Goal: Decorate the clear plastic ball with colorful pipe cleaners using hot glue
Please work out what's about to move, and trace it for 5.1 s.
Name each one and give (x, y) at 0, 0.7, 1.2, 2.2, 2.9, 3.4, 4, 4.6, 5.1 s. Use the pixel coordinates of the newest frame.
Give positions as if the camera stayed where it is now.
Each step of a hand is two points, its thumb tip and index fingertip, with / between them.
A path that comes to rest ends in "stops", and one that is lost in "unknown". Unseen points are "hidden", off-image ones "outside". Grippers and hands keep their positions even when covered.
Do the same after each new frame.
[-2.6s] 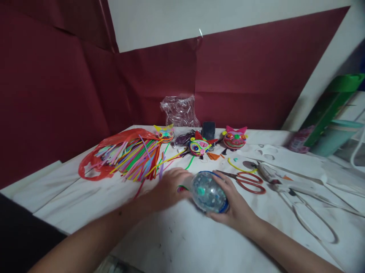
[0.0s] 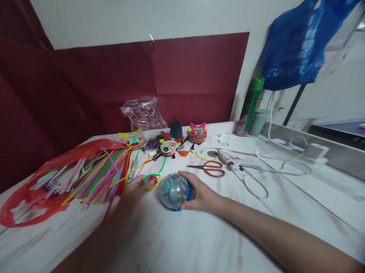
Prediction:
clear plastic ball with blue base: (176, 191) (170, 195) (160, 184) (160, 184) (161, 185) (165, 188) (168, 190) (170, 187) (166, 188)
green and yellow eye ornament with red bead: (151, 180) (145, 186) stops
green and yellow eye ornament with red bead: hidden hidden (193, 187) (192, 185) (194, 176) (183, 183) (180, 187) (177, 185) (168, 181)
left hand: (156, 180)/(153, 182) (170, 213)/(164, 177) (160, 198)/(150, 169) (160, 196)/(153, 170) (161, 199)/(153, 171) (167, 202)/(158, 172) (169, 205)/(161, 173) (176, 189)/(166, 172) (167, 185)/(158, 173)
right hand: (180, 211)/(177, 173) (183, 215)/(177, 175) (195, 171)/(193, 171) (190, 190)/(194, 188) (188, 178)/(192, 181) (183, 183)/(184, 185) (177, 186)/(176, 183) (176, 187)/(175, 180) (184, 194)/(173, 180)

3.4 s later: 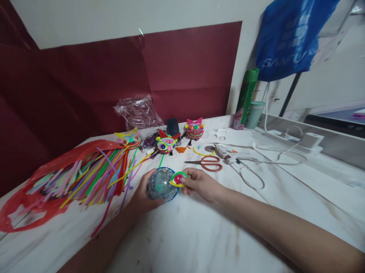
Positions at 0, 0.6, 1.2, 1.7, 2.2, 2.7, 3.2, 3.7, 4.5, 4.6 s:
green and yellow eye ornament with red bead: (178, 180) (175, 184) (172, 181) (164, 178) (162, 179) (162, 179) (165, 182) (166, 181) (165, 176) (167, 175)
left hand: (164, 198)/(155, 170) (167, 202)/(158, 171) (172, 186)/(162, 170) (163, 182)/(155, 171) (162, 183)/(155, 171) (163, 182)/(155, 171) (171, 187)/(160, 173) (165, 198)/(155, 169) (162, 183)/(158, 170) (165, 188)/(158, 169)
right hand: (178, 179)/(181, 181) (172, 183)/(172, 180) (172, 184)/(172, 177) (181, 190)/(169, 177) (179, 195)/(168, 178) (183, 188)/(173, 171) (181, 197)/(165, 184) (179, 196)/(167, 179) (177, 190)/(166, 172) (177, 189)/(168, 171)

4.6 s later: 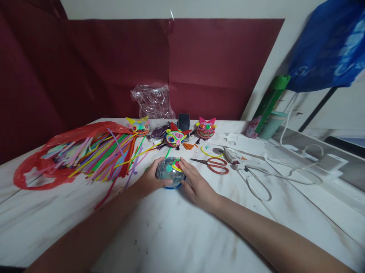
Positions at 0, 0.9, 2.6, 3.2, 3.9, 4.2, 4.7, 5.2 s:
green and yellow eye ornament with red bead: (177, 166) (182, 169) hidden (174, 173) (178, 177) (178, 178) (177, 176) (171, 172)
right hand: (182, 182)/(176, 162) (184, 176)/(181, 168) (190, 174)/(185, 164) (186, 178)/(183, 170) (181, 182)/(178, 172) (182, 182)/(179, 171) (181, 182)/(180, 170) (184, 186)/(176, 176)

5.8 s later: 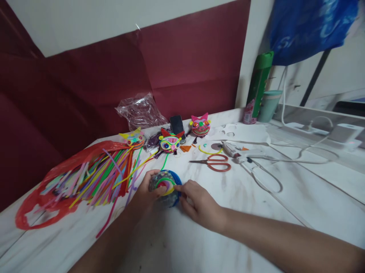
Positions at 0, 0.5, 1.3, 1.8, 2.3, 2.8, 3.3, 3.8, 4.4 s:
green and yellow eye ornament with red bead: (164, 187) (166, 186) (166, 181) (164, 177) (160, 176) (171, 182) (175, 185) stops
left hand: (166, 186)/(161, 173) (166, 186)/(160, 174) (167, 180)/(161, 172) (166, 176)/(161, 172) (163, 174)/(160, 173) (171, 181)/(164, 172) (173, 195)/(167, 170) (173, 199)/(167, 169) (176, 194)/(168, 169)
right hand: (182, 197)/(173, 191) (190, 176)/(186, 177) (208, 155)/(205, 155) (203, 162)/(206, 167) (199, 175)/(203, 179) (188, 190)/(184, 178) (173, 195)/(167, 177) stops

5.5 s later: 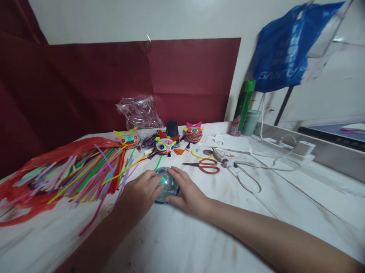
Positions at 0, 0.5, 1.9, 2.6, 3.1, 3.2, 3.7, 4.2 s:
clear plastic ball with blue base: (166, 186) (169, 182) (167, 182) (164, 183) (165, 182) (164, 181) (154, 177) (152, 175)
left hand: (159, 184)/(160, 186) (155, 182)/(159, 187) (162, 171)/(161, 176) (152, 164)/(153, 168) (154, 165)/(151, 156) (165, 182)/(163, 161) (153, 169)/(154, 162) (149, 163)/(151, 158)
right hand: (165, 200)/(165, 170) (163, 199)/(165, 169) (165, 195)/(169, 169) (165, 197)/(169, 170) (166, 194)/(169, 169) (166, 196)/(168, 169) (186, 175)/(185, 177) (180, 184)/(186, 186)

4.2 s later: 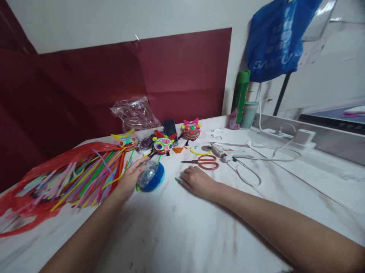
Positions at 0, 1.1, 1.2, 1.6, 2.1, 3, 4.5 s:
clear plastic ball with blue base: (151, 176) (169, 185) (169, 185) (169, 187) (164, 184) stops
green and yellow eye ornament with red bead: (179, 180) (169, 176) (169, 178) (169, 179) (161, 174) (164, 176) (165, 174)
left hand: (146, 165)/(148, 159) (173, 190)/(167, 167) (174, 190)/(168, 167) (170, 178)/(168, 170) (161, 172)/(159, 168) (164, 175)/(161, 169) (161, 174)/(161, 163)
right hand: (179, 183)/(185, 185) (171, 174)/(173, 174) (172, 175)/(175, 174) (173, 176)/(173, 176) (180, 176)/(176, 175) (178, 176)/(177, 177) (175, 188)/(166, 171)

